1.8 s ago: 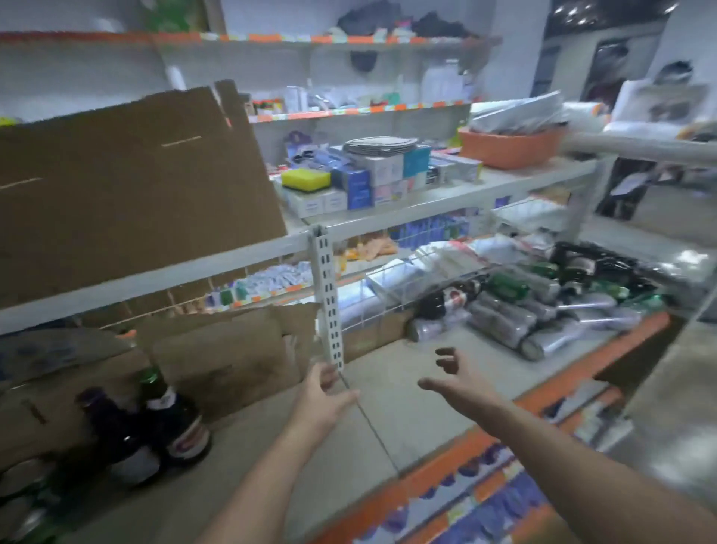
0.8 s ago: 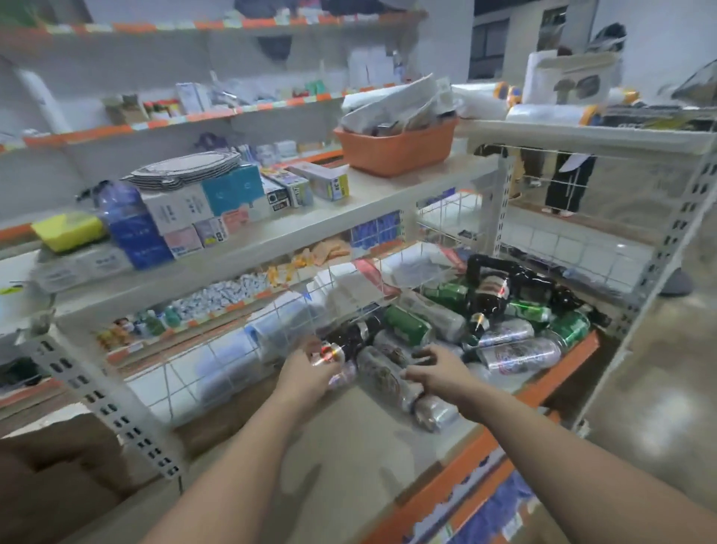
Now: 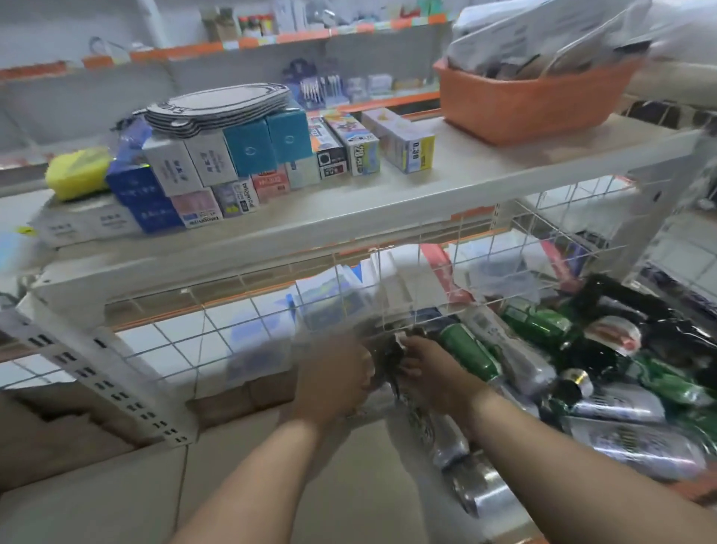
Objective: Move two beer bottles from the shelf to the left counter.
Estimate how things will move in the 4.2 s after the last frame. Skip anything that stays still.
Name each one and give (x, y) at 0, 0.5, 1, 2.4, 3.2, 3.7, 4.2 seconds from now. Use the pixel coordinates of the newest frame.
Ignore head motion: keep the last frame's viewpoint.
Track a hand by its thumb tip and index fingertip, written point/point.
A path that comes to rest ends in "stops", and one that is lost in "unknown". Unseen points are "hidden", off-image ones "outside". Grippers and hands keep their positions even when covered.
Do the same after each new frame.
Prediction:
brown beer bottle with purple cap: (379, 354) (366, 341) (457, 301) (402, 264) outside outside outside
brown beer bottle with green cap: (599, 353) (599, 353) (597, 358) (557, 294) outside outside outside
left hand: (382, 380)/(354, 339) (374, 384)/(350, 350) (503, 351)/(475, 311) (495, 293)/(450, 260) unknown
right hand: (397, 344)/(391, 356) (394, 331)/(386, 342) (606, 334)/(603, 310) (547, 334)/(555, 309) outside outside outside

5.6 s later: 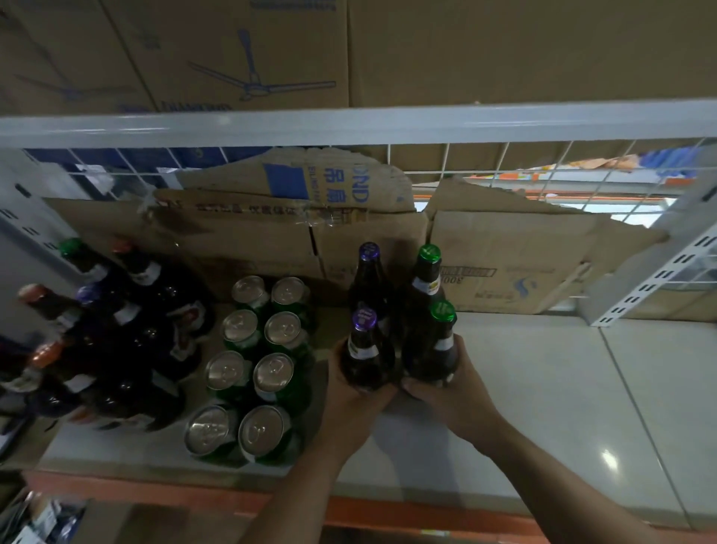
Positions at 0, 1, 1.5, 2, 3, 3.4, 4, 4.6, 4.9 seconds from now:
brown beer bottle with purple cap: (366, 353) (369, 337) hidden hidden hidden hidden hidden hidden hidden
brown beer bottle with green cap: (432, 348) (429, 341) (445, 364) stops
left hand: (402, 379)/(369, 334) (403, 376)/(367, 326) (507, 344)/(501, 284) unknown
right hand: (409, 386)/(426, 344) (407, 380)/(420, 355) (608, 388)/(642, 321) unknown

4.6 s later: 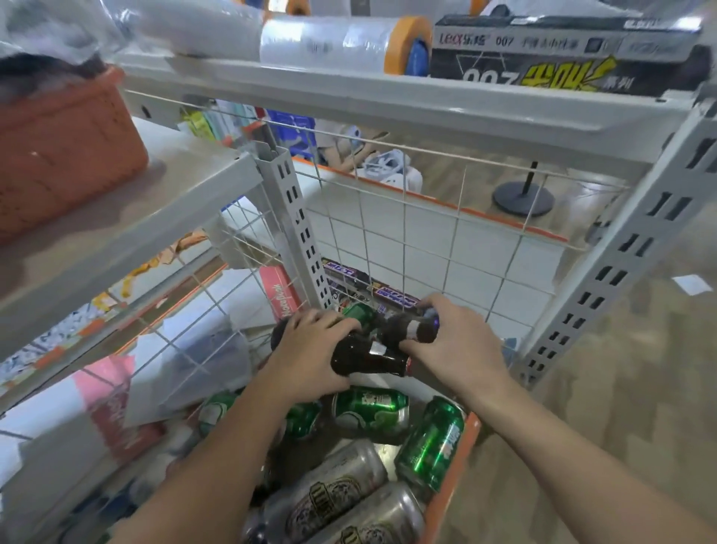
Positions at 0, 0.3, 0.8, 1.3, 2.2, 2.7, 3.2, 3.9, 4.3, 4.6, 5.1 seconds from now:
brown beer bottle with red cap: (347, 352) (343, 343) (287, 328) (135, 379) hidden hidden hidden hidden hidden hidden hidden
brown beer bottle with blue-purple cap: (406, 329) (395, 323) (370, 323) (311, 300) hidden hidden hidden hidden hidden hidden hidden
left hand: (361, 377)/(364, 327) (356, 374)/(340, 318) (329, 342)/(298, 319) (196, 366)/(140, 346) unknown
right hand: (401, 340)/(415, 310) (378, 319)/(393, 303) (348, 360)/(367, 306) (275, 342)/(297, 301) unknown

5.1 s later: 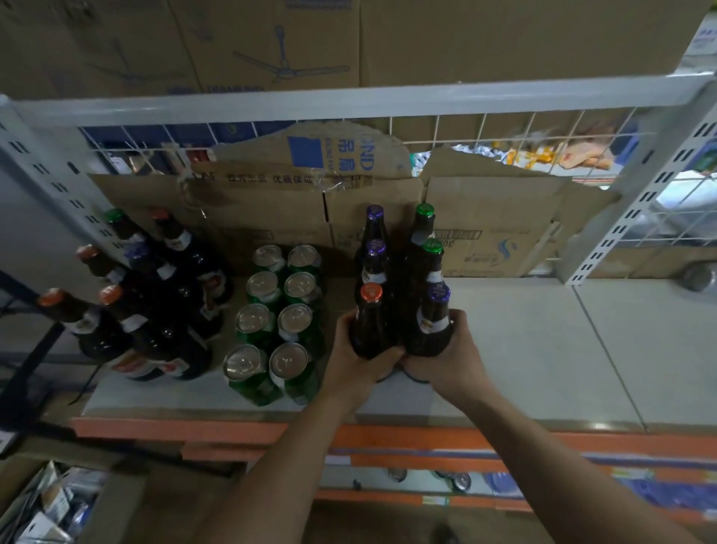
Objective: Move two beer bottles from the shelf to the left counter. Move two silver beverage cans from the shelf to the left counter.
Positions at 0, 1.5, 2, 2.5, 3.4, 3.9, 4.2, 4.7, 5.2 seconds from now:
left hand: (407, 350)/(372, 313) (411, 357)/(373, 320) (404, 354)/(353, 298) (704, 383)/(682, 309) outside outside outside outside outside
right hand: (401, 360)/(432, 319) (407, 362)/(433, 325) (410, 371)/(470, 306) outside outside outside outside outside outside

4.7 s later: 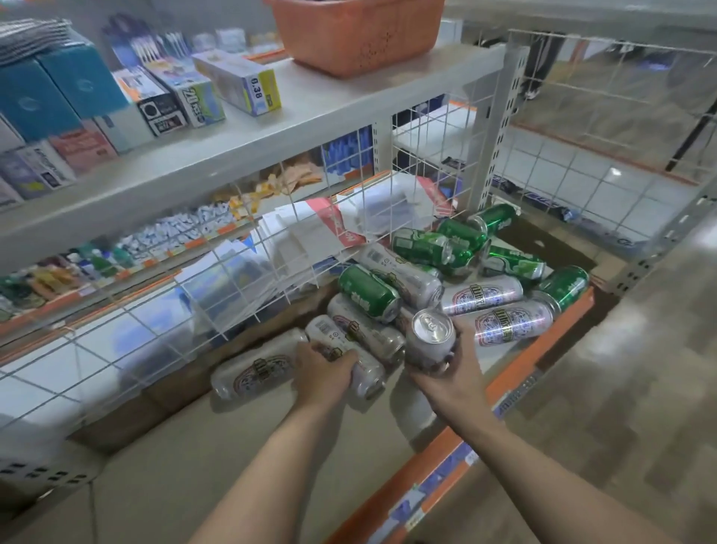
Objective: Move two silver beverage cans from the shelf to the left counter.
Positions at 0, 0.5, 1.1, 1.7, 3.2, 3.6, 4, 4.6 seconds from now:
tall silver beverage can: (346, 354) (347, 357) (335, 350) (329, 324) outside outside outside outside
tall silver beverage can: (430, 340) (427, 337) (425, 335) (422, 331) (104, 439) outside outside outside
left hand: (361, 351)/(328, 351) (368, 359)/(357, 361) (350, 369)/(315, 336) (347, 330)/(314, 303) outside outside outside outside
right hand: (413, 372)/(435, 329) (404, 365)/(431, 323) (410, 369)/(431, 335) (409, 366)/(429, 333) (73, 495)/(97, 458) outside outside outside

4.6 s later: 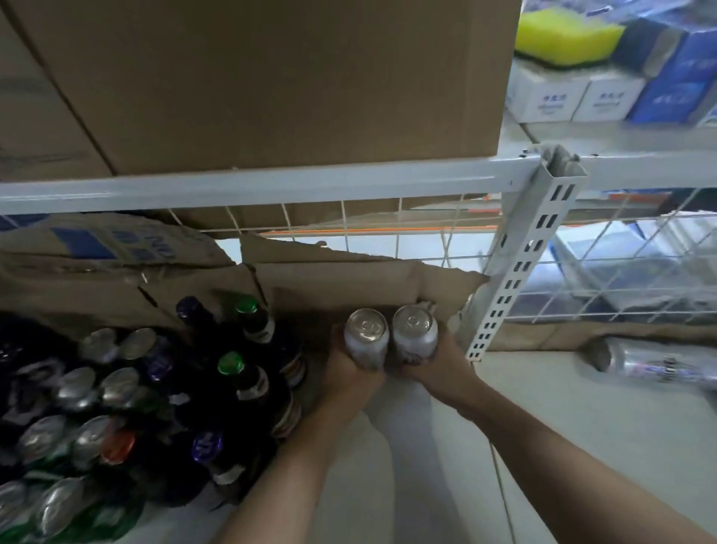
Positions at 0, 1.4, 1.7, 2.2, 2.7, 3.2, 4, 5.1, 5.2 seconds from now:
tall silver beverage can: (655, 362) (655, 362) (655, 362) (655, 362) (655, 362) (665, 365) outside (674, 336) (641, 343)
left hand: (383, 367)/(361, 334) (415, 385)/(400, 380) outside outside outside (648, 380)/(644, 344) outside outside/(681, 349) (695, 389)/(656, 357)
right hand: (398, 373)/(408, 334) (467, 403)/(486, 359) outside outside outside outside outside outside outside

